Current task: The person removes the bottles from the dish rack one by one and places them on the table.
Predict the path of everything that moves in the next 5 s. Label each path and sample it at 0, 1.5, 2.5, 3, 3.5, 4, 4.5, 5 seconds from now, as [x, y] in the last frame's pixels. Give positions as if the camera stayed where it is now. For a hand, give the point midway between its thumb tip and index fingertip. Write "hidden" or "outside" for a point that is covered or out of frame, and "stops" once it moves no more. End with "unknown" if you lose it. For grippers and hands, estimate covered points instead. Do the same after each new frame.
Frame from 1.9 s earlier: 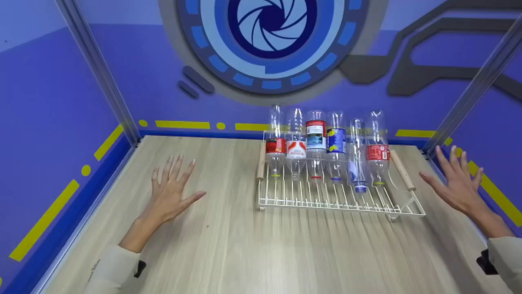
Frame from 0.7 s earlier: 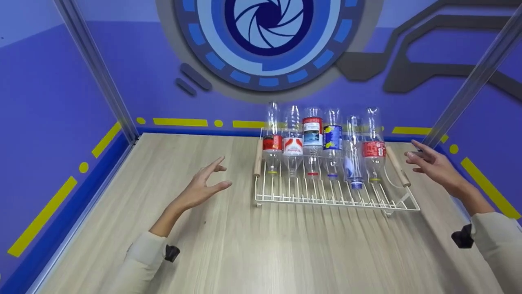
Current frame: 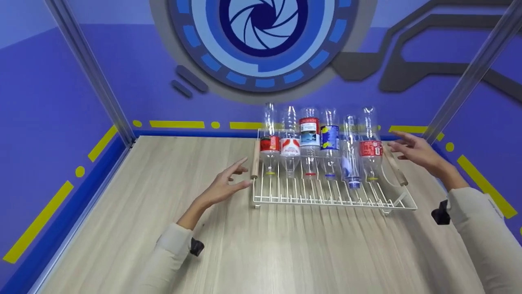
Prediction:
clear bottle with red label and yellow neck ring: [370, 146] [370, 145] [372, 143] [375, 139] [379, 136] [371, 137] [354, 145] [336, 152]
right hand: [392, 140] [375, 145] [378, 142] [381, 138] [386, 135] [377, 141] [364, 146] [350, 156]

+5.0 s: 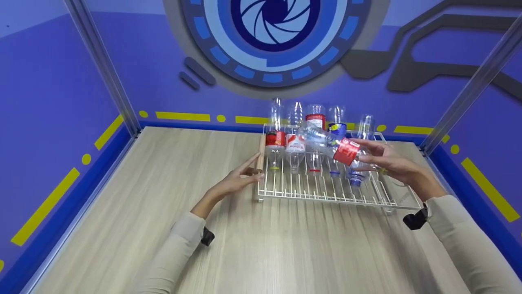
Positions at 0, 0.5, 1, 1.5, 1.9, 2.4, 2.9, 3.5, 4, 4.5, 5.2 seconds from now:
clear bottle with red label and yellow neck ring: [342, 149] [330, 158] [319, 165] [312, 173] [310, 176] [298, 173] [278, 151] [262, 136] [251, 133] [245, 135] [245, 139]
left hand: [264, 167] [264, 166] [281, 166] [290, 179] [290, 183] [277, 177] [261, 165] [253, 156] [249, 155] stops
right hand: [356, 154] [347, 162] [338, 167] [330, 174] [331, 176] [346, 167] [379, 158] [399, 158] [399, 163] stops

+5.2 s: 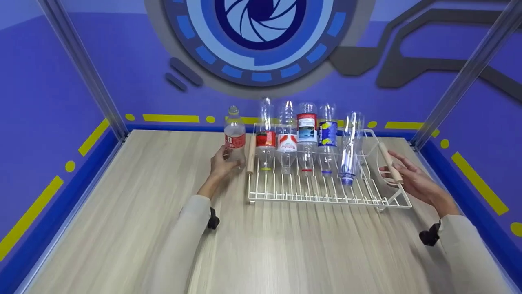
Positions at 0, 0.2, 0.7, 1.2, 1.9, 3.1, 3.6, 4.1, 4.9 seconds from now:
left hand: [239, 157] [240, 157] [239, 157] [232, 165] [252, 168] [259, 173] stops
right hand: [394, 161] [393, 162] [394, 162] [393, 161] [393, 161] [390, 153] [365, 152] [356, 157] [369, 148]

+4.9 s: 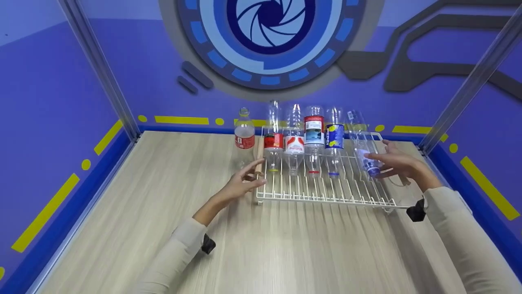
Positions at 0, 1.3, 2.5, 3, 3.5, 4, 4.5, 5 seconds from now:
clear bottle with blue neck: [363, 145] [326, 147] [304, 167] [300, 172] [296, 169] [290, 171] [273, 163] [253, 149]
left hand: [267, 173] [266, 171] [277, 171] [281, 178] [274, 176] [268, 174] [252, 168] [237, 161]
right hand: [376, 150] [359, 148] [338, 165] [333, 170] [328, 170] [334, 168] [366, 158] [395, 153]

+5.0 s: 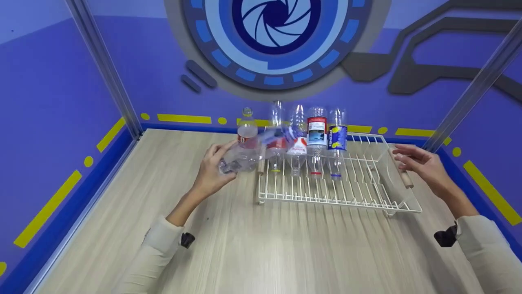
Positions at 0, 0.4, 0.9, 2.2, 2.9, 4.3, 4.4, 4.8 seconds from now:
clear bottle with blue neck: [255, 149] [230, 137] [211, 131] [219, 141] [222, 143] [227, 143] stops
left hand: [240, 160] [232, 157] [220, 154] [225, 160] [227, 163] [224, 162] [222, 164] [236, 173]
right hand: [398, 156] [405, 162] [402, 168] stops

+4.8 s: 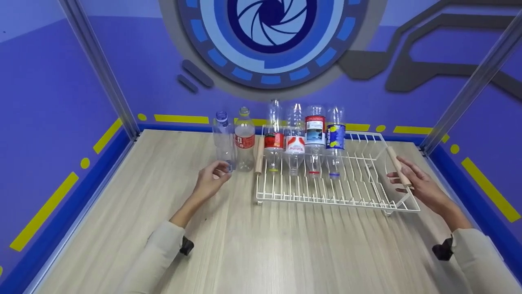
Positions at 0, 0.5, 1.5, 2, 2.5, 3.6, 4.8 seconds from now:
clear Pepsi bottle with blue and yellow label: [334, 141] [334, 141] [334, 141] [334, 141] [335, 141] [357, 135] [331, 161]
left hand: [234, 173] [260, 173] stops
right hand: [401, 166] [400, 166] [357, 150] [344, 153] [342, 154] [376, 146] [355, 159]

